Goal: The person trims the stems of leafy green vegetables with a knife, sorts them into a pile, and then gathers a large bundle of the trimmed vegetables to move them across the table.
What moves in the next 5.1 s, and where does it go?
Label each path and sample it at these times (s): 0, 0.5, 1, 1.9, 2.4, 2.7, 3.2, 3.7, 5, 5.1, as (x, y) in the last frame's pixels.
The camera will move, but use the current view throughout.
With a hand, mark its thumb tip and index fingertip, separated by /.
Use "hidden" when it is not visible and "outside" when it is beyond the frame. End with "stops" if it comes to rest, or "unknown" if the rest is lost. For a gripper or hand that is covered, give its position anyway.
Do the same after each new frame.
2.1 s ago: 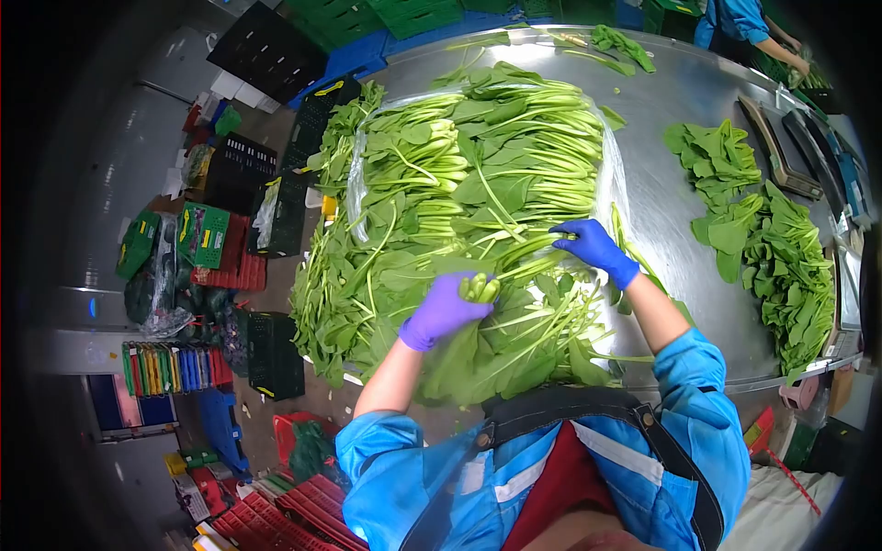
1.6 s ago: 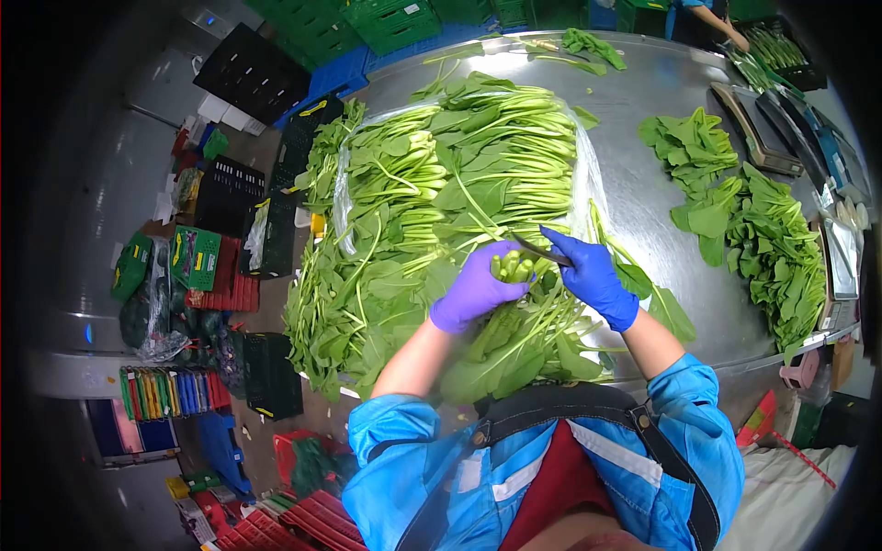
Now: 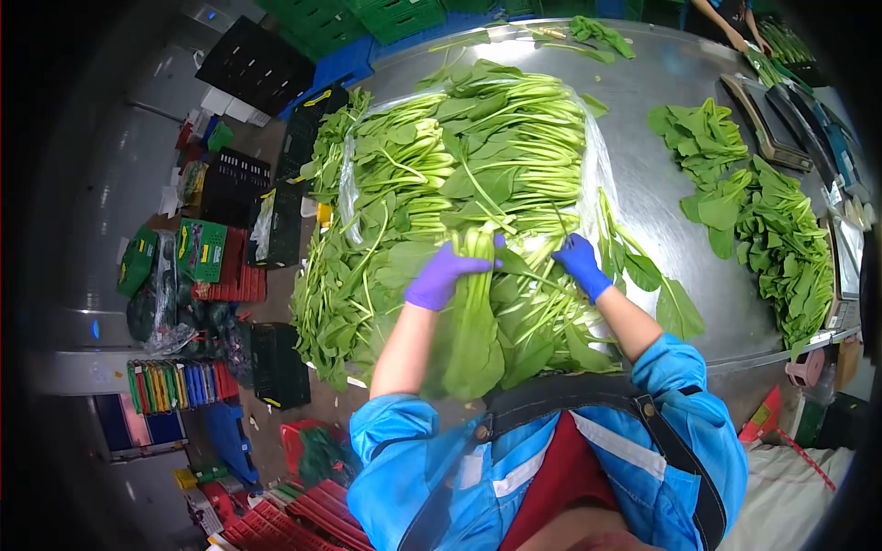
curved knife with wooden handle: hidden (572, 256) (576, 260) (672, 218) (712, 195) (700, 206) (719, 209) (700, 220) (772, 296) (776, 319)
thick bunch of leafy greens: (471, 306) (519, 316) (518, 322) (548, 267) (687, 220) (681, 228) (688, 242) (677, 252) (742, 183) (742, 183)
left hand: (488, 265)/(494, 232) (541, 301)/(549, 271) (536, 314)/(545, 286) (577, 237)/(585, 212) (706, 163)/(709, 160) (694, 166)/(694, 170) (674, 188)/(676, 181) (660, 188)/(665, 190) (692, 268)/(701, 246) (710, 258)/(721, 236)
right hand: (548, 254)/(560, 252) (576, 262)/(563, 236) (548, 277)/(539, 252) (636, 235)/(635, 226) (684, 212)/(682, 186) (678, 221)/(681, 196) (710, 242)/(684, 213) (687, 257)/(664, 229) (763, 288)/(755, 284) (769, 307)/(760, 302)

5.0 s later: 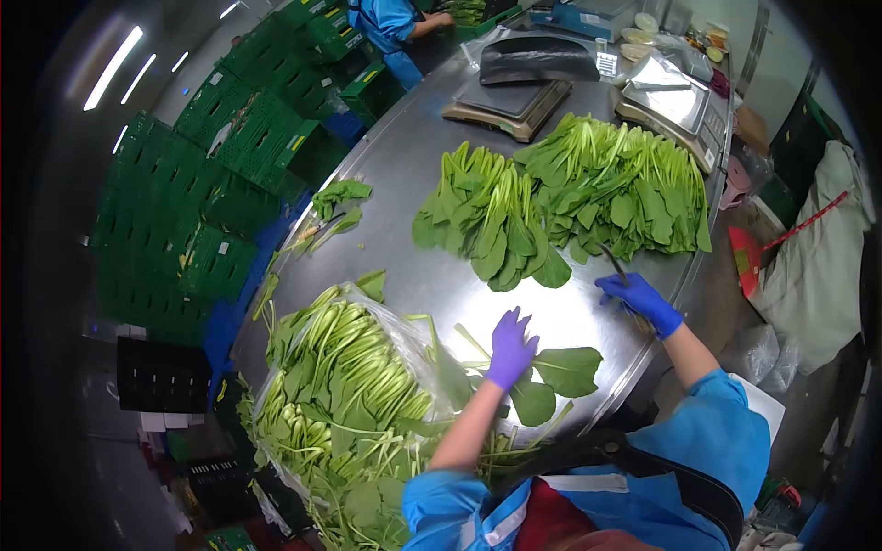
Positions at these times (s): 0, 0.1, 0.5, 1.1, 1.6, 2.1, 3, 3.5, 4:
curved knife with wooden handle: (622, 275) (644, 287) (670, 222) (690, 212) (700, 207) hidden hidden (552, 199) hidden
thick bunch of leafy greens: (507, 227) (507, 227) (495, 202) (441, 170) (460, 149) (460, 149) hidden hidden hidden
small pile of trimmed greens: (471, 209) (471, 209) (468, 200) (429, 168) (448, 146) (448, 146) hidden hidden hidden
large pile of trimmed greens: (620, 186) (620, 186) (620, 186) (620, 186) (620, 190) (628, 196) (468, 183) (465, 192) (439, 177)
left hand: (536, 340)/(526, 314) (543, 313)/(534, 286) (534, 217)/(513, 185) (444, 169)/(444, 142) (564, 125)/(552, 133) (590, 143)/(599, 155) (431, 142)/(418, 149) (416, 214)/(386, 218) (376, 195)/(368, 196)
right hand: (605, 285)/(597, 286) (626, 291)/(617, 292) (662, 237)/(651, 234) (710, 163)/(706, 162) (699, 183)/(690, 188) (682, 168)/(666, 169) (514, 159)/(504, 165) (535, 168)/(533, 175) (479, 169)/(487, 166)

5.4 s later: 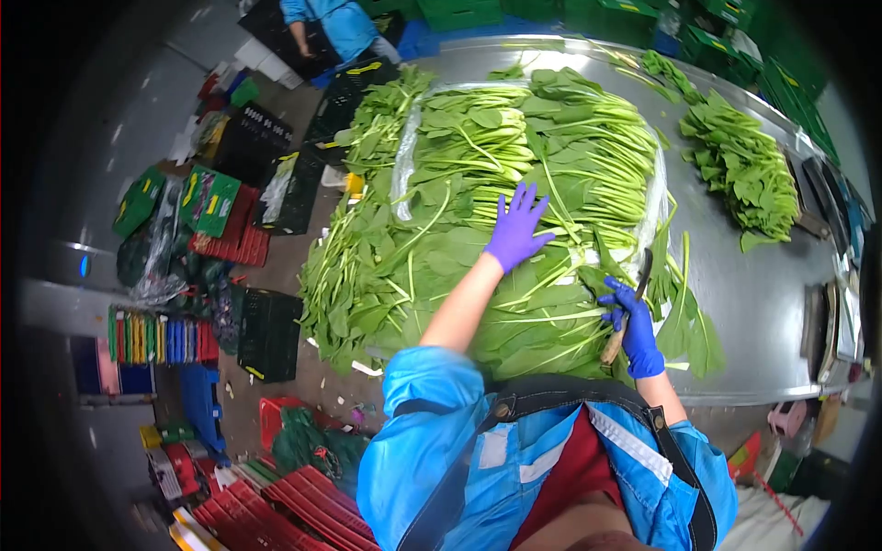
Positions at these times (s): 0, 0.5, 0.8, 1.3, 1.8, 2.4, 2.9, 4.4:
curved knife with wooden handle: (633, 303) (667, 309) (647, 269) (619, 341) (572, 299) (559, 286) (518, 301) (578, 306)
clump of loose leaves and stalks: (540, 328) (530, 325) (512, 335) (370, 270) (350, 260) stops
thin bunch of leafy greens: hidden hidden hidden hidden (438, 247) (440, 258) (468, 320) (491, 290)
left hand: (553, 234)/(545, 201) (604, 370)/(600, 317) (559, 366)/(582, 320) (391, 297)/(376, 265) (450, 236)/(456, 225) (482, 261)/(485, 244) (500, 306)/(513, 300) (523, 296)/(531, 285)
right hand: (620, 292)/(608, 283) (662, 288)/(653, 277) (634, 257)/(623, 249) (626, 309)/(620, 298) (560, 292)/(550, 288) (539, 281)/(533, 274) (527, 306)/(510, 278) (562, 302)/(559, 295)

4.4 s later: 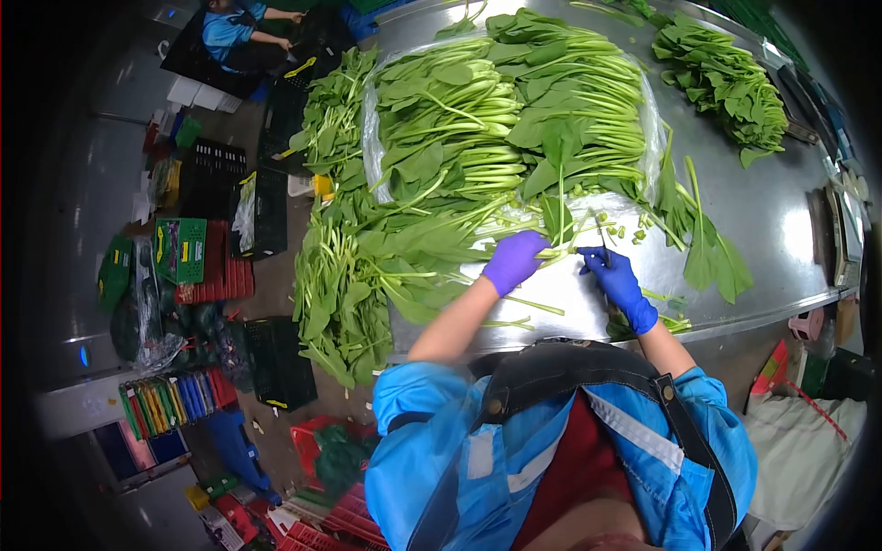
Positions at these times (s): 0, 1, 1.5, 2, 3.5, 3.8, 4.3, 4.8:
curved knife with wooden handle: (606, 258) (565, 273) (564, 271) (571, 261) (564, 233) (582, 211) (581, 208) (545, 241)
thin bunch of leafy greens: (507, 262) (480, 299) (480, 285) (475, 280) (446, 259) (433, 196) (431, 175) (456, 298)
left hand: (543, 260)/(549, 246) (531, 310)/(531, 293) (543, 302)/(536, 285) (532, 288)/(524, 276) (506, 255)/(501, 220) (484, 178)/(476, 165) (470, 160)/(474, 142) (499, 258)/(498, 240)
right hand: (589, 257)/(582, 250) (542, 292)/(543, 283) (537, 279)/(549, 296) (542, 267)/(541, 274) (532, 245)/(533, 245) (556, 208)/(548, 205) (562, 210)/(553, 204) (546, 251)/(538, 242)

